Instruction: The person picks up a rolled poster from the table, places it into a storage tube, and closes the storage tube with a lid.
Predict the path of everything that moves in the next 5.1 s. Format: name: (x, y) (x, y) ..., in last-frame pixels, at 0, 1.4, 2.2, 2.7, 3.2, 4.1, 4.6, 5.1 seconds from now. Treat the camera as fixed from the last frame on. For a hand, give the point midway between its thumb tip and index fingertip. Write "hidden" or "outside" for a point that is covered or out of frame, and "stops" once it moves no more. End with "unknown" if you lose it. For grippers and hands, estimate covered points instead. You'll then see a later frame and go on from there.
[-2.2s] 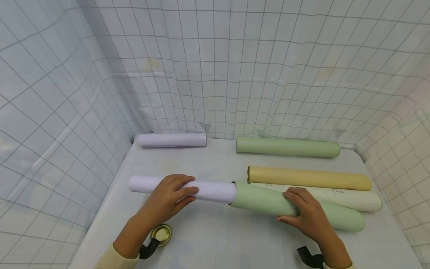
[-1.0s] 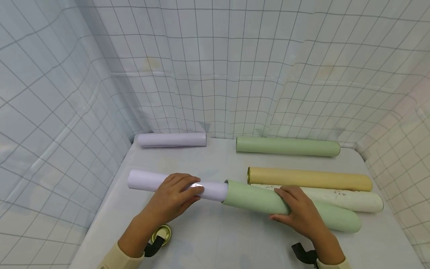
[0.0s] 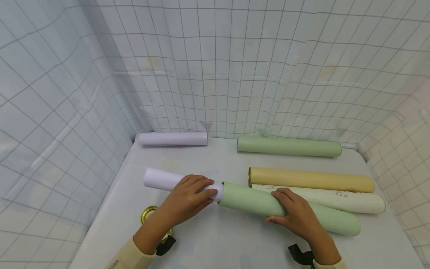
rolled white poster: (199, 188) (207, 189) (206, 199) (205, 197) (210, 201) hidden hidden hidden
left hand: (207, 197) (169, 184) (197, 201) (187, 197) (196, 201) (191, 204) (181, 205) (174, 214)

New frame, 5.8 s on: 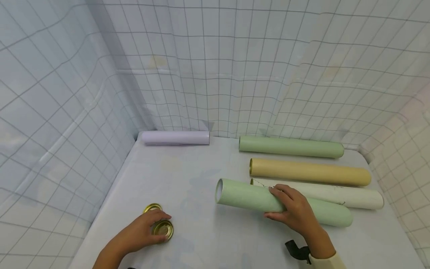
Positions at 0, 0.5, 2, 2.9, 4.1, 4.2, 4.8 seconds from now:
gold metal lid: (163, 230) (163, 230) (164, 230) (203, 196) (215, 193) stops
left hand: (164, 228) (166, 231) (166, 231) (200, 198) (212, 194) stops

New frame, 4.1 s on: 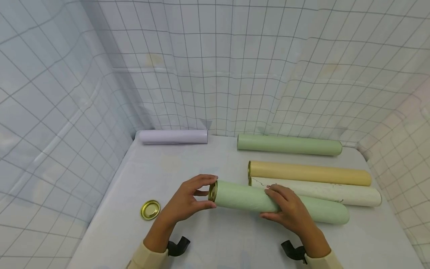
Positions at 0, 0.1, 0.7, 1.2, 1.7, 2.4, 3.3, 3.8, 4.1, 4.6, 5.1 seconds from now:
light green storage tube: (281, 203) (281, 202) (280, 203) (280, 200) (278, 194) (298, 190) (316, 189) stops
gold metal lid: (213, 193) (213, 193) (212, 193) (213, 193) (214, 193) (234, 187) (251, 183) stops
yellow storage tube: (310, 173) (310, 173) (310, 173) (309, 169) (304, 152) stops
white floral storage tube: (315, 191) (315, 191) (315, 191) (314, 186) (308, 168) stops
left hand: (209, 194) (210, 193) (211, 193) (211, 194) (211, 193) (191, 189) (163, 187) (163, 184) (165, 176) (168, 160) (172, 150)
right hand: (255, 203) (255, 204) (255, 204) (256, 201) (255, 196) (269, 192) (286, 188) (285, 185) (287, 179) (286, 161) (278, 143)

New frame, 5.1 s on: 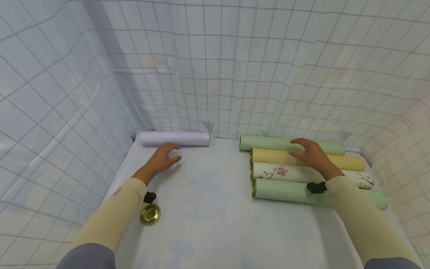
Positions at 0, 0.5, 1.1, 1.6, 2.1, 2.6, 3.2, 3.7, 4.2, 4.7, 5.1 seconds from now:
light green storage tube: (319, 194) (319, 194) (319, 201) (319, 208) (320, 212) stops
rolled white poster: (174, 139) (175, 140) (174, 146) (174, 151) (172, 156) (172, 156) (171, 158) (176, 164) (178, 174) (176, 180) (178, 180)
light green storage tube: (292, 144) (293, 145) (293, 149) (294, 151) (294, 151) (293, 151) (291, 146) (302, 147) (324, 173) (326, 209) (318, 218)
gold metal lid: (254, 188) (254, 188) (254, 194) (255, 202) (254, 206) stops
yellow storage tube: (306, 159) (306, 159) (308, 165) (308, 169) stops
white floral storage tube: (311, 175) (311, 175) (311, 181) (308, 186) (309, 190) (325, 179) stops
left hand: (173, 152) (182, 143) (181, 146) (182, 149) (181, 155) (181, 156) (181, 157) (185, 163) (185, 170) (181, 178) (182, 178)
right hand: (282, 147) (275, 141) (271, 144) (268, 146) (266, 146) (264, 147) (262, 145) (271, 144) (290, 167) (291, 202) (284, 213)

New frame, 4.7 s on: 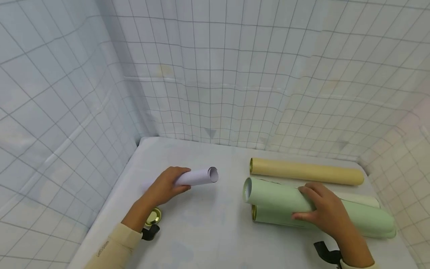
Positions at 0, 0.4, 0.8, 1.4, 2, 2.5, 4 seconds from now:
light green storage tube: (286, 221) (286, 221) (332, 204) (316, 189) stops
rolled white poster: (179, 180) (181, 180) (184, 181) (185, 183) (184, 185) (185, 186) (192, 193)
light green storage tube: (320, 207) (312, 215) (303, 209) (296, 207) (294, 212) (296, 209) (297, 209)
left hand: (183, 180) (185, 180) (187, 180) (187, 182) (189, 186) (190, 187) (199, 195)
right hand: (288, 204) (282, 214) (280, 209) (269, 207) (262, 212) (265, 208) (263, 207)

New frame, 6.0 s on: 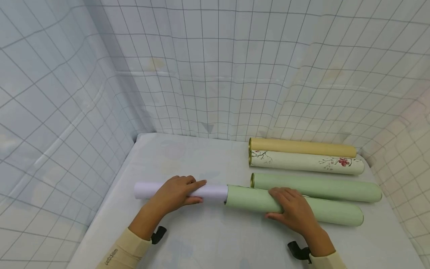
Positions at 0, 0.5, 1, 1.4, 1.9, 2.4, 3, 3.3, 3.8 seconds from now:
rolled white poster: (183, 191) (183, 190) (187, 190) (192, 191) (195, 191) (203, 188) (203, 189) (209, 191) (212, 192)
left hand: (197, 193) (198, 193) (204, 194) (209, 194) (211, 195) (180, 185) (165, 185) (173, 187) (191, 191)

